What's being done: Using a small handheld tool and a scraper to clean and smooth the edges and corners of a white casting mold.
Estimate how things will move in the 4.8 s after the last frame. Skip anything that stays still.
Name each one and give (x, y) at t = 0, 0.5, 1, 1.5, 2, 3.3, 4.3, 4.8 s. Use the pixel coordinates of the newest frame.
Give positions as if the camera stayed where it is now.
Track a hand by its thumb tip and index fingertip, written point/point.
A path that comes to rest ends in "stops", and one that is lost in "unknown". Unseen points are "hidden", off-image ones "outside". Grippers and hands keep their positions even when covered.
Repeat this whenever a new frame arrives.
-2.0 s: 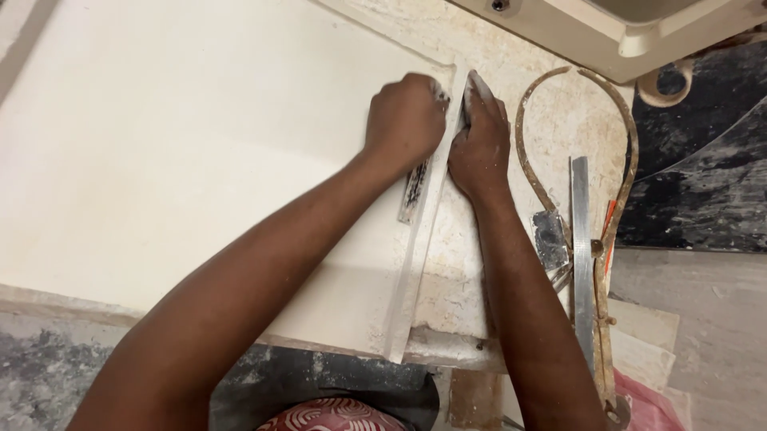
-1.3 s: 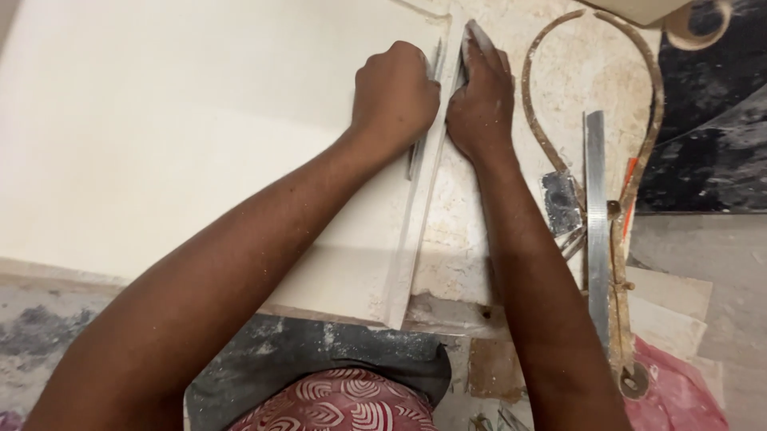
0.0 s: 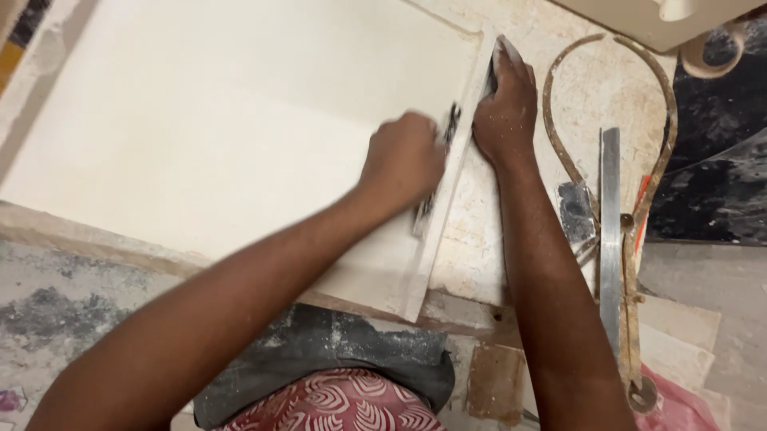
black speckled metal scraper blade: (436, 171) (437, 174) (428, 194) (417, 229) (409, 280) (389, 114) outside outside
left hand: (441, 142)/(427, 149) (441, 149)/(430, 157) (431, 174)/(423, 187) (422, 217)/(413, 236) (412, 254)/(401, 273) (368, 130)/(391, 102) (468, 18)/(470, 7) (455, 41)/(466, 38)
right hand: (496, 76)/(498, 34) (487, 69)/(501, 30) (490, 72)/(499, 27) (496, 81)/(499, 32) (496, 83)/(495, 35) (504, 88)/(504, 37) (500, 92)/(503, 40) (499, 91)/(500, 40)

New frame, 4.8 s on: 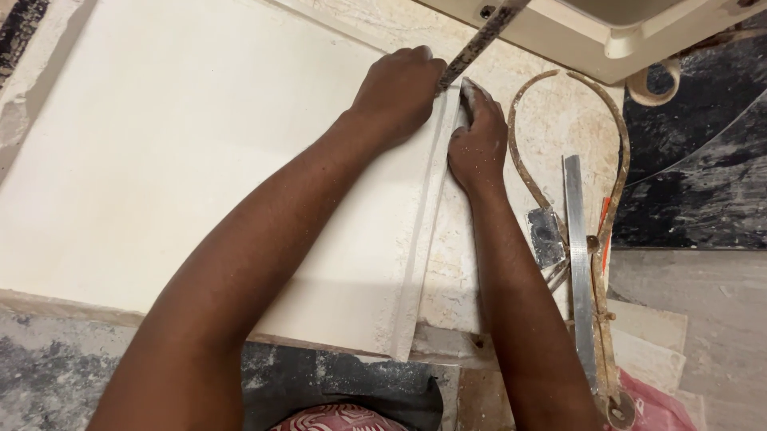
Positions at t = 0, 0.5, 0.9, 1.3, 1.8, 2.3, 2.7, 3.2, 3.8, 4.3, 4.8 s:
black speckled metal scraper blade: (479, 43) (467, 61) (455, 74) (469, 92) (474, 163) (465, 273) (449, 407) (436, 101) (460, 274) (443, 376) (451, 59)
left hand: (425, 84)/(436, 81) (426, 89)/(434, 90) (425, 96)/(426, 106) (418, 128)/(418, 137) (407, 194)/(410, 200) (376, 289)/(388, 289) (362, 380)/(367, 375) (401, 120)/(408, 118) (397, 281)/(391, 276) (358, 362)/(376, 353) (409, 92)/(414, 90)
right hand: (469, 126)/(467, 81) (467, 119)/(464, 83) (467, 125)/(461, 83) (459, 113)/(459, 85) (472, 117)/(465, 80) (468, 115)/(463, 113) (463, 116)/(454, 101) (470, 119)/(460, 91) (468, 111)/(462, 114) (469, 116)/(457, 99) (462, 108)/(453, 74)

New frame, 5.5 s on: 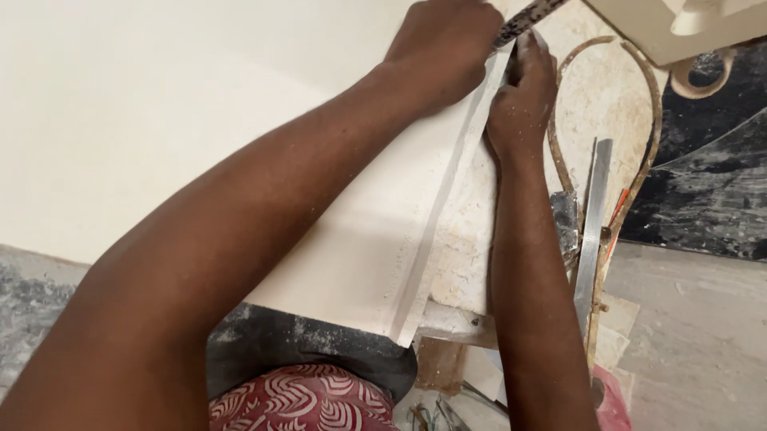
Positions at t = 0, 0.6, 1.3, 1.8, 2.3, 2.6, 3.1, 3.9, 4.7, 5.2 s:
black speckled metal scraper blade: (527, 18) (536, 38) (549, 83) (556, 69) (513, 217) (486, 305) (455, 424) (383, 276) (405, 306) (397, 275)
left hand: (469, 51)/(477, 52) (464, 69)/(470, 73) (461, 117)/(453, 128) (468, 107)/(473, 107) (429, 228)/(427, 225) (394, 294)/(398, 294) (355, 363)/(371, 359) (356, 372)/(342, 350) (382, 347)/(390, 332) (382, 312)/(382, 303)
right hand: (519, 61)/(511, 34) (524, 83)/(519, 52) (523, 58)/(533, 28) (527, 64)/(529, 37) (507, 100)/(503, 76) (497, 116)/(491, 96) (472, 187)/(468, 173) (477, 208)/(473, 197) (482, 199)/(479, 192) (493, 195)/(490, 189)

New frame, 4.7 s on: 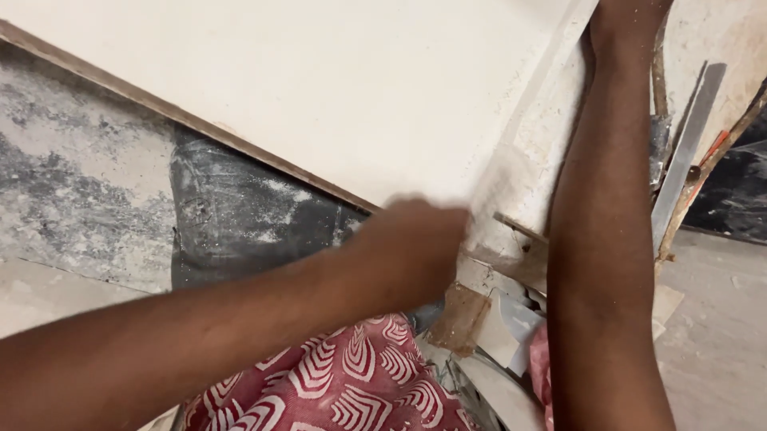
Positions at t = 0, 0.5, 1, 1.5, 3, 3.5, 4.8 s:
black speckled metal scraper blade: (477, 206) (473, 170) (471, 158) (477, 177) (545, 38) (565, 24) (549, 34)
white rectangular casting mold: (300, 30) (300, 30) (300, 30) (300, 30) outside outside outside
left hand: (449, 245)/(457, 234) (452, 209)/(452, 201) (446, 197)/(445, 188) (456, 212)/(452, 209) outside outside outside
right hand: (546, 132)/(544, 125) (559, 129)/(556, 123) (567, 135)/(564, 132) outside outside outside outside

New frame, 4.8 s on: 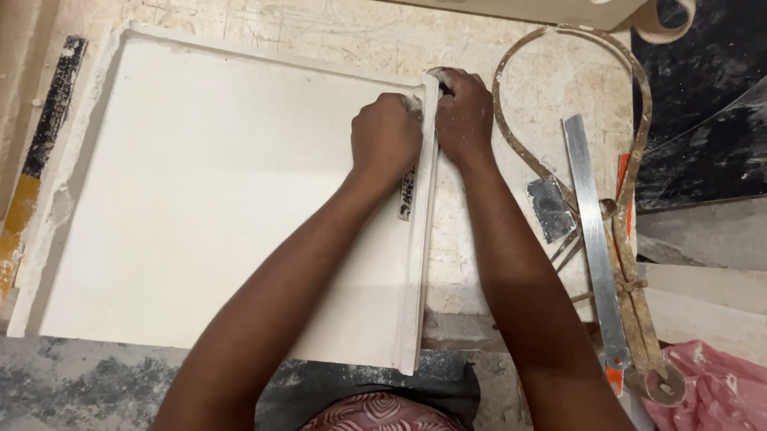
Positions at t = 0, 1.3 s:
left hand: (416, 113)/(408, 121) (425, 124)/(417, 136)

